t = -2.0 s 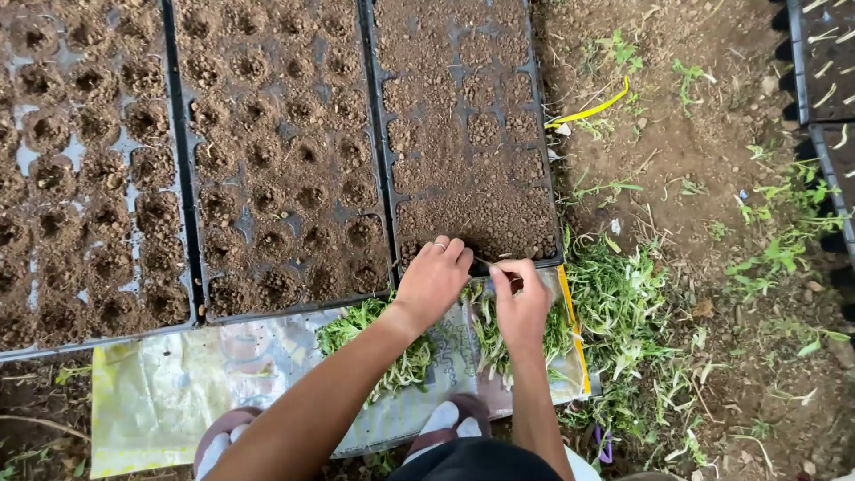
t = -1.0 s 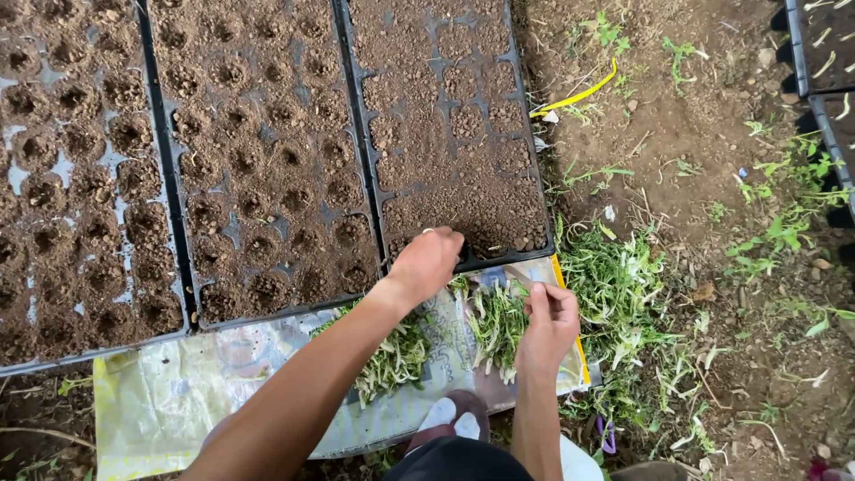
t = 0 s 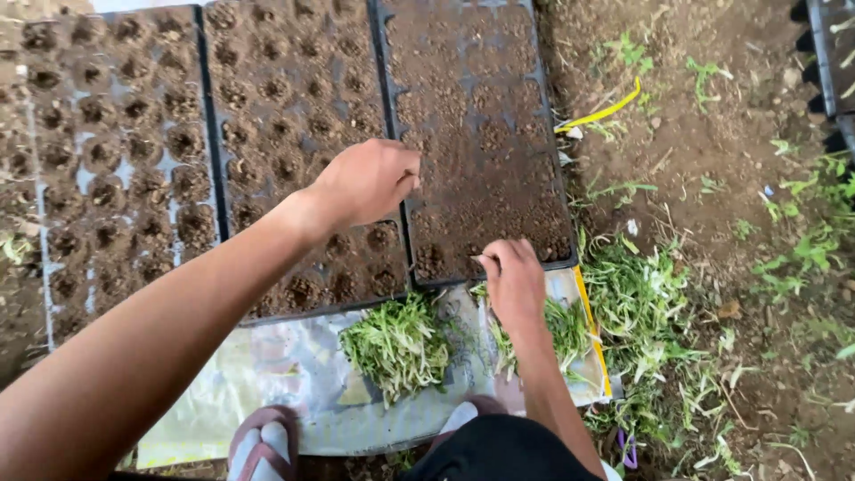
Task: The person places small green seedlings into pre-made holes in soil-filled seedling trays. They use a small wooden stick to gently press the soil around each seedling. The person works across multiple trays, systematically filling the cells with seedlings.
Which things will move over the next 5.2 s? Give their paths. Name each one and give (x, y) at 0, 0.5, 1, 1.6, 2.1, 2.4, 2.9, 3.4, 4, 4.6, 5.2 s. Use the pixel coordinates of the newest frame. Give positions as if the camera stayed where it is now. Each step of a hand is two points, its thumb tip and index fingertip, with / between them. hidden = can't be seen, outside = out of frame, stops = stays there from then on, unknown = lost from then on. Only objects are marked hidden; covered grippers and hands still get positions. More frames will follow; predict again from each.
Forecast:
small wooden stick: (477, 258) (470, 258) (464, 258) (475, 261) (476, 265) (492, 260) (516, 257) (513, 256) (510, 253) (515, 254) (536, 248)
left hand: (405, 173)/(401, 190) (425, 282)/(419, 277) (443, 290)/(442, 274) (456, 282)/(457, 265) (455, 286)/(449, 261) (460, 292)/(456, 266) (380, 268)/(359, 265) (385, 273)/(364, 265) (476, 282)/(487, 259) (488, 289)/(502, 261) (499, 272)/(508, 248)
right hand: (479, 254)/(486, 258) (467, 253)/(474, 258) (469, 260)/(474, 262) (480, 263)/(483, 266) (481, 268)/(485, 271) (502, 258)/(503, 262) (517, 258)/(521, 257) (503, 250)/(511, 255) (508, 249)/(514, 253) (519, 245)/(519, 252) (544, 250)/(549, 249)

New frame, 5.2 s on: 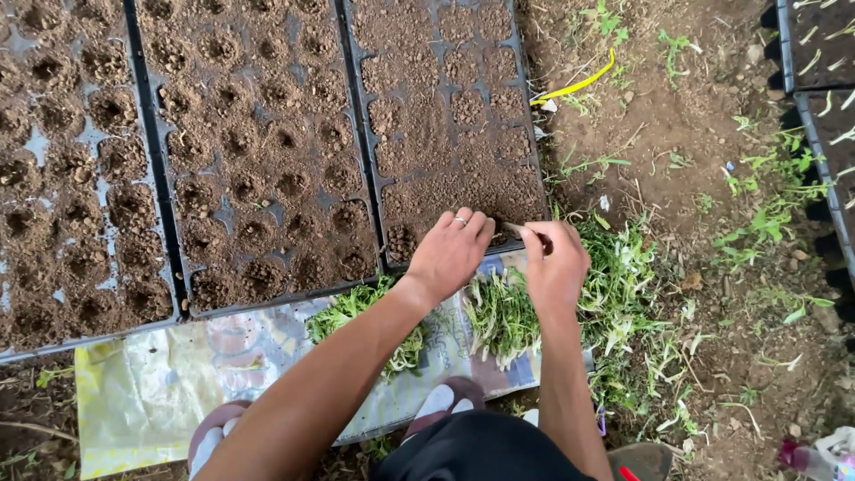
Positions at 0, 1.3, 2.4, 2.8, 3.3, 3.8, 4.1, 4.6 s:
small wooden stick: (514, 227) (558, 261) (547, 262) (541, 264) (547, 267) (555, 271) (537, 249) (502, 233)
left hand: (476, 252)/(485, 227) (564, 137)/(561, 141) (474, 253)/(495, 237) (481, 252)/(492, 240) (480, 244)/(493, 239) (676, 93)/(651, 127) (599, 121)/(588, 121) (340, 183)/(348, 161)
right hand: (523, 229)/(528, 228) (575, 271)/(577, 268) (560, 272)/(563, 268) (555, 273)/(558, 269) (562, 279)/(564, 276) (568, 284)/(569, 279) (550, 259)/(550, 251) (513, 230)/(509, 233)

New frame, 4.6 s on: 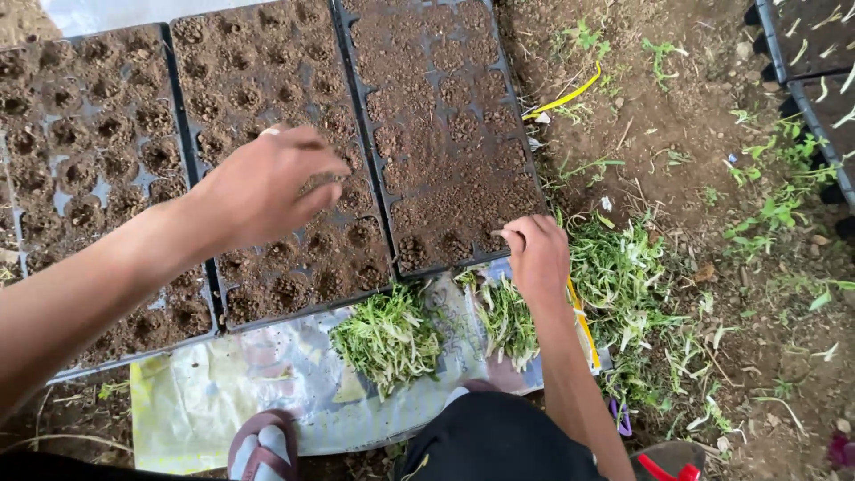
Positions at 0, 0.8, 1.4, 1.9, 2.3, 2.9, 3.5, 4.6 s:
small wooden stick: (498, 232) (493, 239) (524, 229) (527, 245) (527, 239) (570, 217) (545, 230) (527, 227)
left hand: (339, 189)/(347, 172) (262, 449)/(280, 376) (260, 452)/(281, 350) (297, 416)/(301, 380) (363, 379)/(374, 343) (363, 374)/(380, 330) (357, 383)/(364, 346) (348, 390)/(352, 354)
right hand: (508, 229)/(505, 233) (499, 239)/(498, 253) (541, 231)/(537, 229) (540, 257)/(543, 249) (542, 250)/(541, 252) (581, 230)/(577, 236) (560, 242)/(559, 245) (536, 226)/(529, 232)

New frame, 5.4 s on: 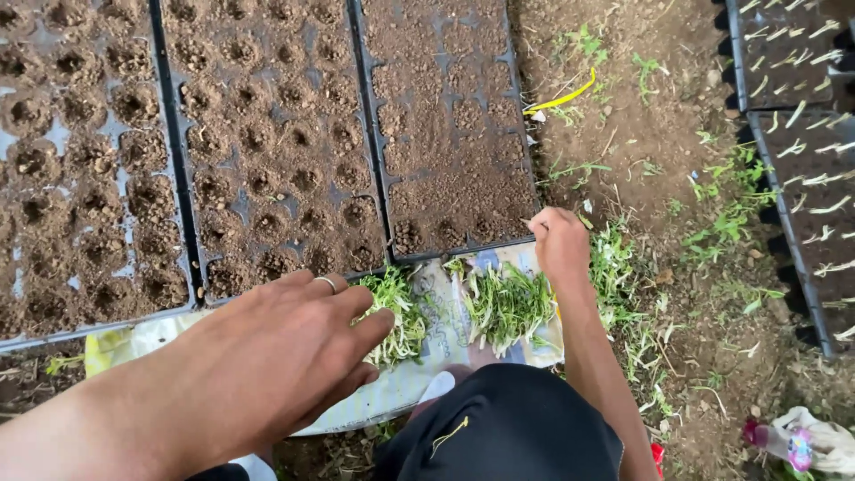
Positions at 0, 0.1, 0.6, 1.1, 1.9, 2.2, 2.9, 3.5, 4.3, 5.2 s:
small wooden stick: (526, 222) (530, 220) (526, 223) (519, 186) (514, 188) (518, 184) (490, 189) (492, 175) (483, 183) (466, 171)
left hand: (380, 374)/(370, 347) (377, 378)/(374, 348) (379, 369)/(355, 340) (340, 368)/(349, 309) (346, 372)/(338, 320) (338, 368)/(344, 306) (335, 367)/(349, 301) (334, 371)/(344, 305) (325, 367)/(341, 303) (319, 372)/(330, 308)
right hand: (546, 226)/(534, 232) (551, 223)/(538, 231) (548, 225)/(534, 237) (530, 183)/(522, 189) (533, 186)/(527, 192) (533, 181)/(524, 186) (513, 191)/(503, 202) (507, 174)/(505, 180) (495, 180)/(487, 189) (475, 166)/(470, 168)

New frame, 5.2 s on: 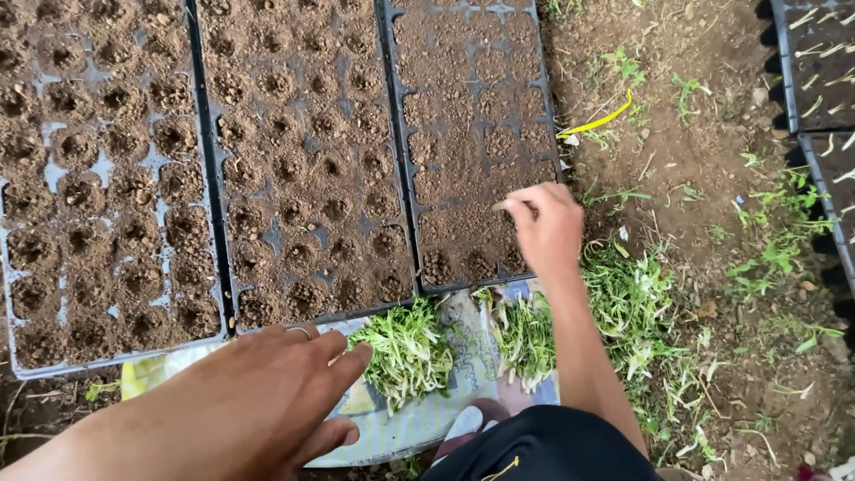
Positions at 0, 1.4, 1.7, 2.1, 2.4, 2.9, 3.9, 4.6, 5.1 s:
small wooden stick: (501, 206) (475, 224) (477, 217) (487, 205) (493, 219) (478, 221) (573, 191) (435, 226) (443, 221)
left hand: (355, 433)/(366, 361) (345, 434)/(355, 361) (341, 436)/(354, 359) (337, 434)/(348, 360) (336, 431)/(349, 356) (338, 438)/(347, 361) (331, 433)/(343, 360) (339, 440)/(347, 363) (333, 446)/(335, 374)
right hand: (510, 201)/(505, 203) (476, 221)/(476, 227) (481, 213)/(481, 218) (499, 203)/(498, 203) (504, 216)/(502, 218) (474, 226)/(482, 223) (573, 204)/(585, 193) (436, 224)/(437, 226) (451, 221)/(448, 220)

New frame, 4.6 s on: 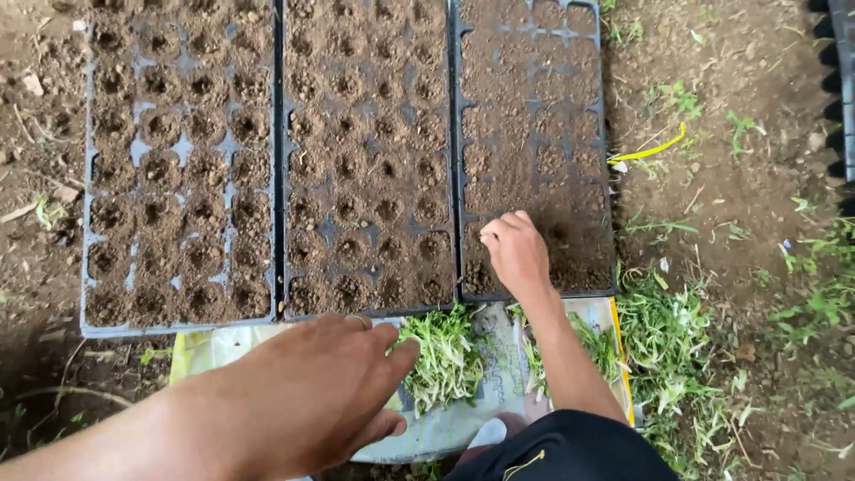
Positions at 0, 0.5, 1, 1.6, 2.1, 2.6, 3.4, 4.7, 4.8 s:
small wooden stick: (484, 238) (494, 235) (482, 235) (510, 226) (560, 203) (607, 182) (600, 192) (559, 194) (571, 186)
left hand: (402, 429)/(409, 357) (394, 433)/(397, 367) (394, 418)/(404, 342) (396, 420)/(408, 347) (401, 405)/(396, 358) (407, 409)/(414, 349) (410, 405)/(412, 349) (420, 414)/(421, 344) (415, 405)/(427, 346)
right hand: (485, 236)/(485, 238) (502, 235)/(499, 234) (491, 232)/(487, 238) (518, 225)/(514, 226) (603, 195)/(592, 207) (620, 176)/(614, 192) (610, 190)/(605, 197) (560, 192)/(560, 197) (578, 187)/(581, 185)

